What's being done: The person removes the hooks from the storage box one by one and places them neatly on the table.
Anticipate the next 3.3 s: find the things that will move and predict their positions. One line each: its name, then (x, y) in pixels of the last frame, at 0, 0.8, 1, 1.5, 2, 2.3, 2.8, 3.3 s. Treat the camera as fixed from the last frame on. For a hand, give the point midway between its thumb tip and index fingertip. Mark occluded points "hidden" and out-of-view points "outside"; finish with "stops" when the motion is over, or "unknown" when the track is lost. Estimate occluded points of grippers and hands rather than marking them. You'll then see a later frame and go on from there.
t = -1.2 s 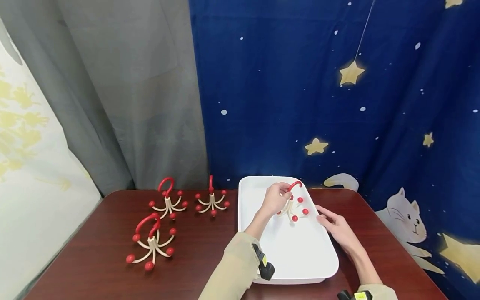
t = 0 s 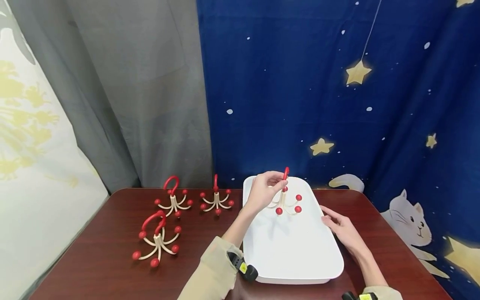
cream multi-arm hook with red top and red ball tips: (283, 195) (260, 194) (253, 196) (235, 201) (221, 213) (216, 220) (215, 231) (212, 240)
left hand: (283, 181) (259, 179) (250, 181) (231, 186) (216, 199) (210, 208) (209, 222) (205, 230)

